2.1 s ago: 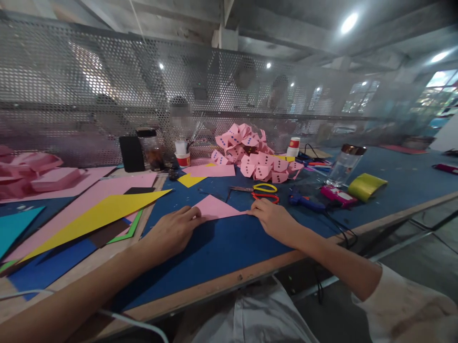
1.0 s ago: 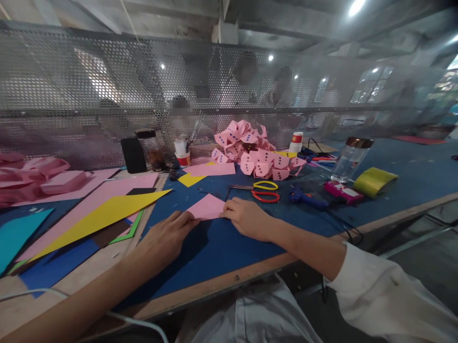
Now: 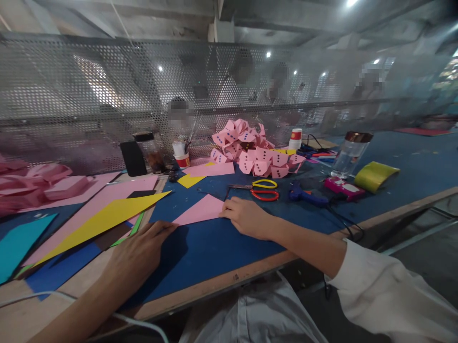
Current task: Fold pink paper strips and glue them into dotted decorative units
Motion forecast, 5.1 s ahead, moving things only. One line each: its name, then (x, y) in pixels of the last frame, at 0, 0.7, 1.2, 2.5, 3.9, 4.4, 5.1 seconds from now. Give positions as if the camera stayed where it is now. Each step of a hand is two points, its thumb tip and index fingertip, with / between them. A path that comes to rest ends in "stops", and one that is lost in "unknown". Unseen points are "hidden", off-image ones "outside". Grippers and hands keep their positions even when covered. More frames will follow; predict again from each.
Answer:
left hand: (154, 240)/(177, 227) (175, 222)/(173, 224) (166, 223)/(167, 225) (195, 221)/(193, 223) (195, 219)/(196, 220) (192, 220)/(198, 223) (192, 220)/(201, 222)
right hand: (231, 216)/(221, 217) (231, 217)/(220, 218) (231, 217)/(220, 218) (221, 217)/(219, 216) (225, 212)/(226, 211) (232, 209)/(228, 210) (248, 201)/(237, 205)

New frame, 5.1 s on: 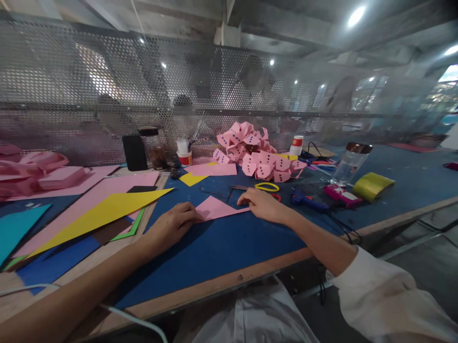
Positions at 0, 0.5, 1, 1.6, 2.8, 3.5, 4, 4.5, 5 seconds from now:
left hand: (196, 218)/(203, 221) (193, 220)/(200, 224) (200, 220)/(207, 222) (211, 215)/(207, 218) (186, 221)/(182, 224) (172, 224)/(167, 227) (168, 221)/(171, 215) (203, 218)/(203, 221) (202, 219)/(202, 223)
right hand: (251, 203)/(239, 206) (216, 217)/(214, 218) (216, 217)/(214, 218) (217, 216)/(214, 217) (218, 216)/(216, 219) (219, 216)/(216, 219) (219, 217)/(216, 219) stops

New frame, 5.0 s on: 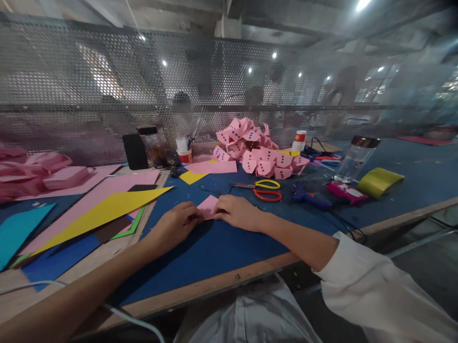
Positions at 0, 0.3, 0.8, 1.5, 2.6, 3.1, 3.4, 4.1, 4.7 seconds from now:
left hand: (200, 217)/(201, 222) (202, 215)/(200, 217) (202, 214)/(204, 216) (200, 218)/(208, 221) (199, 218)/(208, 221) (208, 213)/(210, 215) (210, 214)/(211, 215) (205, 216)/(208, 214) (188, 219)/(198, 217)
right hand: (214, 217)/(215, 216) (215, 213)/(218, 213) (219, 211)/(218, 211) (222, 212)/(222, 212) (232, 206)/(229, 207) (223, 211)/(220, 210) stops

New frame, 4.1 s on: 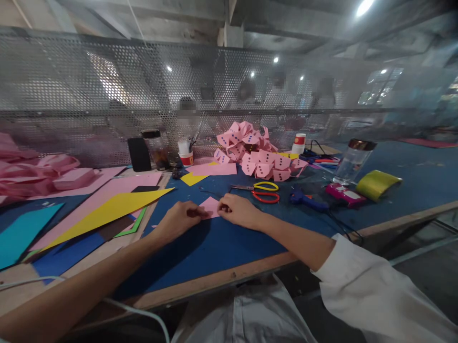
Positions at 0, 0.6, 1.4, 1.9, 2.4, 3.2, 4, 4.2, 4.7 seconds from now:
pink triangular paper piece: (210, 208) (208, 210) (208, 210) (208, 210) (208, 209) (206, 208) (209, 201) (211, 189) (211, 183)
left hand: (204, 216)/(208, 215) (187, 219)/(197, 217) (178, 223)/(188, 220) (166, 226)/(182, 221) (191, 214)/(190, 209) (192, 213)/(192, 202) (188, 207)/(187, 196) (175, 196)/(167, 182) (215, 195)/(216, 196)
right hand: (221, 211)/(220, 212) (222, 212)/(220, 213) (222, 212)/(221, 213) (222, 212)/(220, 213) (221, 212)/(220, 208) (219, 214)/(218, 199) (221, 208)/(226, 208) (221, 198)/(230, 202) (218, 197)/(221, 197)

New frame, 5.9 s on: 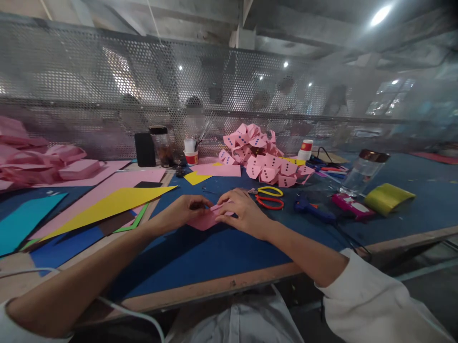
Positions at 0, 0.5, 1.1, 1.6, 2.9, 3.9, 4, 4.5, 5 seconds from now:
pink triangular paper piece: (207, 218) (209, 218) (214, 218) (218, 216) (213, 214) (217, 216) stops
left hand: (211, 212)/(214, 210) (206, 213)/(216, 210) (208, 210)/(216, 211) (219, 220)/(214, 212) (214, 243)/(222, 228) (213, 241)/(220, 220) stops

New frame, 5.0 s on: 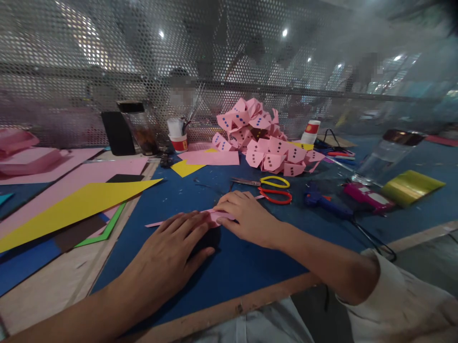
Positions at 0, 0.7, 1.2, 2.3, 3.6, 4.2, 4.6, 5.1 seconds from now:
left hand: (211, 248)/(215, 223) (212, 254)/(218, 227) (212, 253)/(219, 226) (212, 248)/(220, 228) (207, 223)/(216, 222) (191, 230)/(212, 225) (208, 222)/(212, 223) (208, 225)/(212, 224)
right hand: (219, 219)/(213, 213) (218, 219)/(214, 212) (219, 219)/(214, 211) (222, 223)/(216, 211) (227, 222)/(216, 211) (227, 222)/(215, 211) (217, 224)/(217, 210) (224, 222)/(216, 212)

